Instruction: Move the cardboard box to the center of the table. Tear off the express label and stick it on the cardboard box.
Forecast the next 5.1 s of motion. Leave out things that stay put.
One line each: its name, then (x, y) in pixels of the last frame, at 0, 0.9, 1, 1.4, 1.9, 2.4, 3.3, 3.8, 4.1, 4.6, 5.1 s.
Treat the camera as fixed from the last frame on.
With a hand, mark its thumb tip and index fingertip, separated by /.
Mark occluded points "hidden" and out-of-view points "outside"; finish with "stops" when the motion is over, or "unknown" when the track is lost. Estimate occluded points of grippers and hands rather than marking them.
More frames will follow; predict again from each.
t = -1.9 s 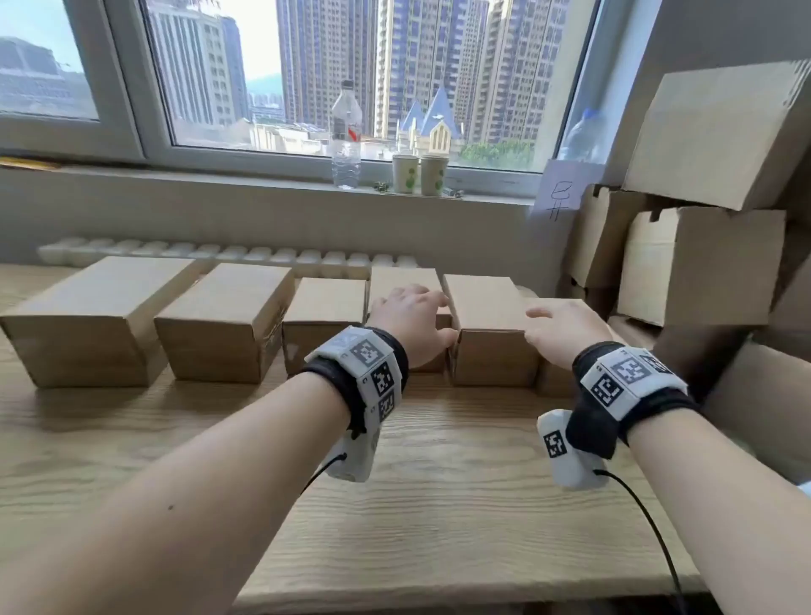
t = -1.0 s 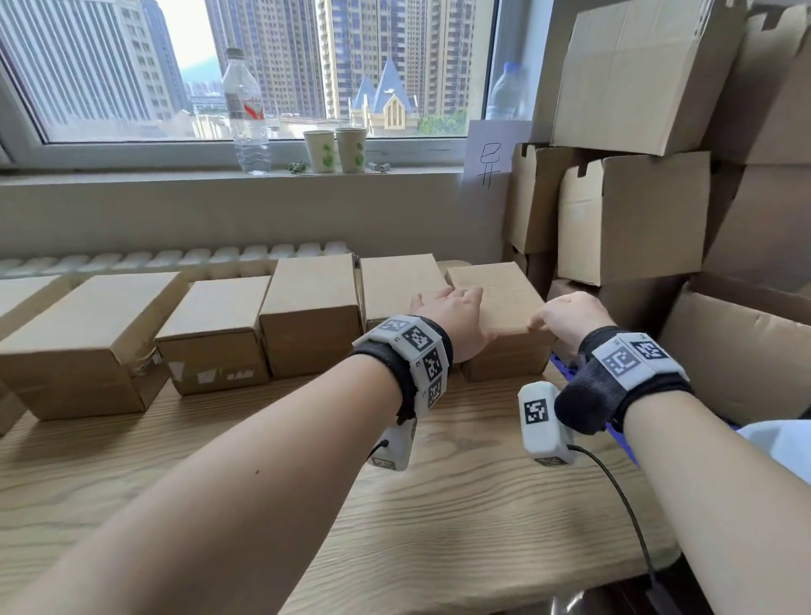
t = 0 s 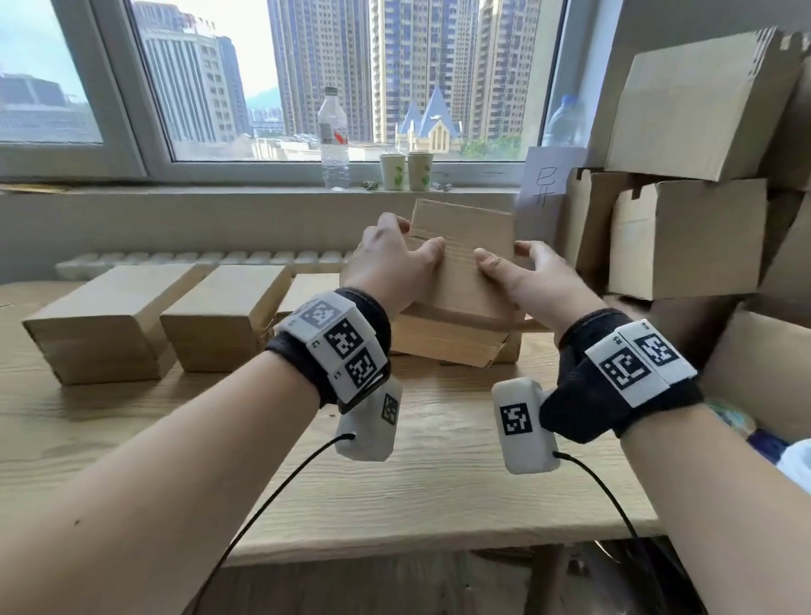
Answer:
small cardboard box: (459, 281) (316, 414) stops
white express label: hidden outside outside outside outside outside (105, 331) (248, 347) (266, 346) (234, 314) (227, 313)
left hand: (442, 233)/(407, 224) (286, 329)/(261, 329) (240, 312)/(221, 312) (34, 338)/(30, 342) outside outside (112, 310)/(98, 319) (246, 280)/(246, 285) (252, 280)/(250, 288) (247, 256)/(243, 265) (233, 258)/(244, 266)
right hand: (471, 247)/(504, 244) (328, 319)/(355, 301) (275, 292)/(296, 282) (57, 352)/(44, 355) outside (13, 400)/(10, 404) (170, 288)/(180, 291) (294, 286)/(296, 299) (307, 284)/(320, 287) (235, 273)/(240, 277) (227, 274)/(236, 279)

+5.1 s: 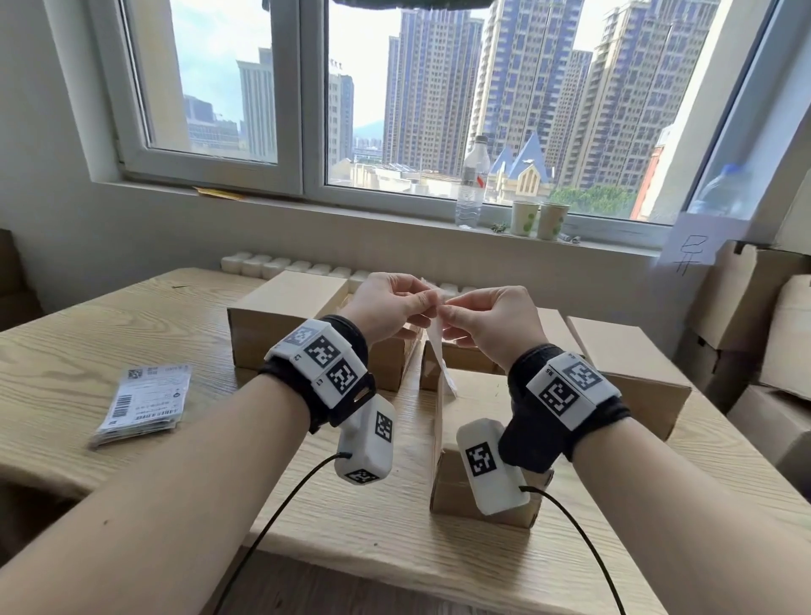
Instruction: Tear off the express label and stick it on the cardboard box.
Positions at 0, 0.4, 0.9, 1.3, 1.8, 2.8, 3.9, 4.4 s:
white express label: (438, 342) (434, 339) (461, 322) (484, 323) (480, 312) (502, 376) (492, 387) (491, 391)
translucent label backing paper: hidden hidden (407, 338) (373, 393) hidden hidden hidden hidden
left hand: (439, 291)/(440, 299) (431, 293)/(432, 303) (365, 341)/(368, 355) (330, 371)/(319, 376) (479, 331)/(464, 319) (481, 410)/(471, 357) (483, 424)/(471, 389) (485, 429)/(475, 384)
right hand: (435, 305)/(436, 311) (448, 304)/(436, 315) (494, 309)/(484, 318) (512, 305)/(501, 314) (505, 301)/(495, 306) (527, 413)/(528, 405) (504, 435)/(513, 388) (495, 441)/(506, 385)

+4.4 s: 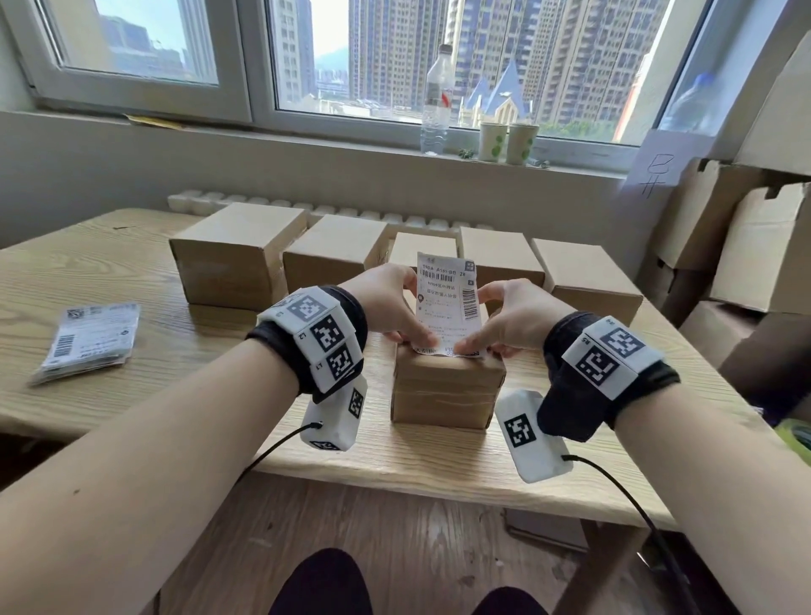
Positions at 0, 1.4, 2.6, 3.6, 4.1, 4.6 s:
white express label: (447, 304) (445, 325) stops
left hand: (440, 340)/(432, 300) (437, 353)/(431, 294) (427, 289)/(429, 289) (427, 305)/(426, 291) (430, 352)/(420, 291) (439, 354)/(412, 346)
right hand: (450, 350)/(464, 300) (437, 324)/(447, 290) (457, 310)/(439, 305) (457, 303)/(452, 298) (452, 325)/(461, 294) (457, 350)/(466, 298)

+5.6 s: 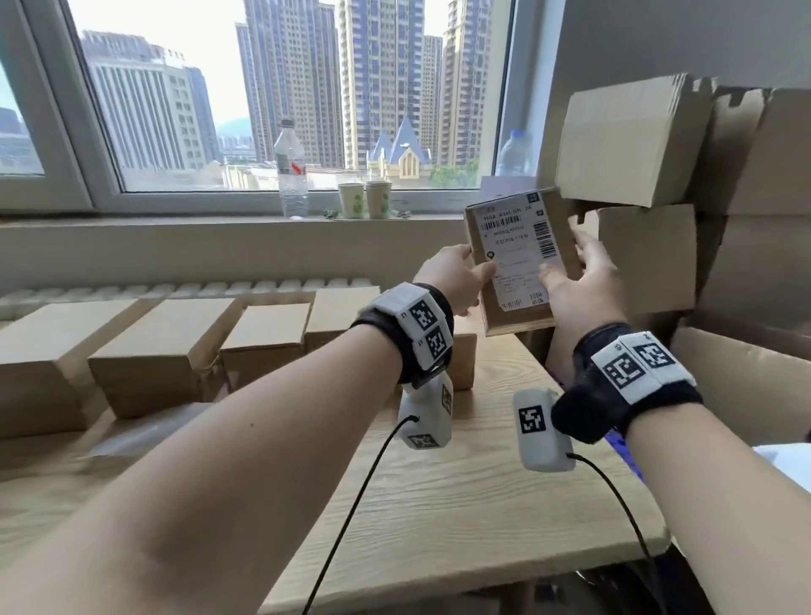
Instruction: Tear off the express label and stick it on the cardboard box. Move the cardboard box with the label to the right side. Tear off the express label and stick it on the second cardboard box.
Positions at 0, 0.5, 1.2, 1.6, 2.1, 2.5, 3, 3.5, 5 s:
small cardboard box: (522, 262) (522, 334) (504, 335) stops
long cardboard box: (459, 355) (459, 355) (459, 355) (459, 355) (459, 355) (408, 339) (409, 333) (352, 426) (334, 396)
white express label: (521, 250) (520, 309) (494, 314) stops
left hand: (495, 263)/(486, 257) (507, 328)/(492, 305) (430, 294)/(428, 283) (373, 322)/(385, 316) (351, 313)/(344, 321) (378, 311)/(366, 309) (376, 286)/(355, 297) (322, 377)/(295, 391) outside
right hand: (546, 263)/(569, 228) (539, 327)/(546, 302) (500, 296)/(492, 281) (440, 318)/(439, 306) (424, 328)/(425, 303) (422, 339)/(427, 343) (421, 311)/(437, 318) (361, 397)/(377, 398) outside

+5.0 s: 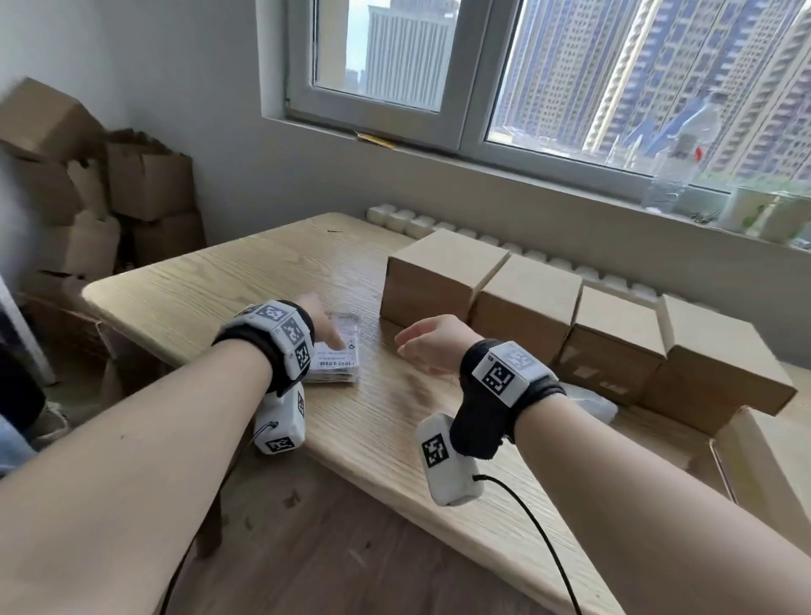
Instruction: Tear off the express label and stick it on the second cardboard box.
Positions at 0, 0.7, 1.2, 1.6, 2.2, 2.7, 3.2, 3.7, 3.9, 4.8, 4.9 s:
white express label: (335, 345) (378, 380) (389, 401) (405, 379) (419, 361) (425, 366) (457, 375) (527, 347) (578, 348) (670, 388) (671, 388)
stack of white express labels: (335, 353) (377, 387) (389, 412) stops
left hand: (342, 351)/(314, 316) (385, 388)/(370, 341) (389, 371)/(375, 360) (392, 324)/(384, 324) (395, 314)/(383, 314) (382, 324)/(374, 324) (386, 322)/(380, 311) (494, 312)/(484, 317) (537, 320)/(519, 330) (679, 302)/(673, 313) (677, 306)/(674, 316)
right hand: (401, 347)/(392, 342) (437, 363)/(437, 345) (458, 373)/(446, 363) (440, 372)/(441, 368) (451, 390)/(454, 374) (468, 368)/(468, 377) (493, 349)/(492, 356) (563, 359)/(573, 358) (644, 351)/(651, 355) outside outside/(809, 411)

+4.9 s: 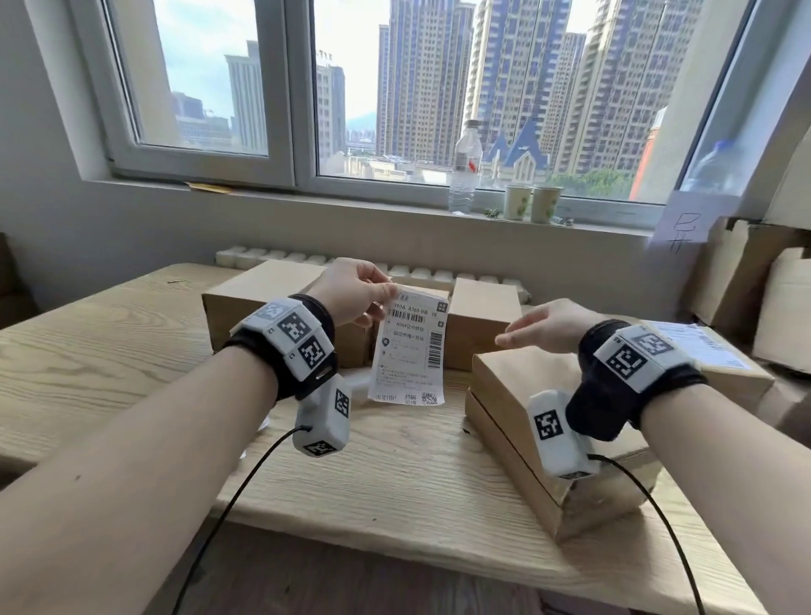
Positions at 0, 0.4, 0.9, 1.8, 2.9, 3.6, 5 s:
long cardboard box: (558, 437) (561, 426) (575, 428) (546, 422) stops
white express label: (409, 345) (428, 361) (450, 353) (478, 344) (457, 337) (463, 349) (515, 306)
left hand: (397, 284)/(392, 291) (421, 298)/(415, 305) (431, 294)/(428, 301) (464, 277)/(460, 285) (462, 286)/(465, 291) (462, 290)/(461, 298) (510, 317)/(494, 313)
right hand: (493, 341)/(504, 337) (526, 401)/(554, 359) (611, 387)/(641, 374) (459, 284)/(468, 299) (463, 289)/(459, 303) (464, 303)/(462, 306) (538, 280)/(537, 277)

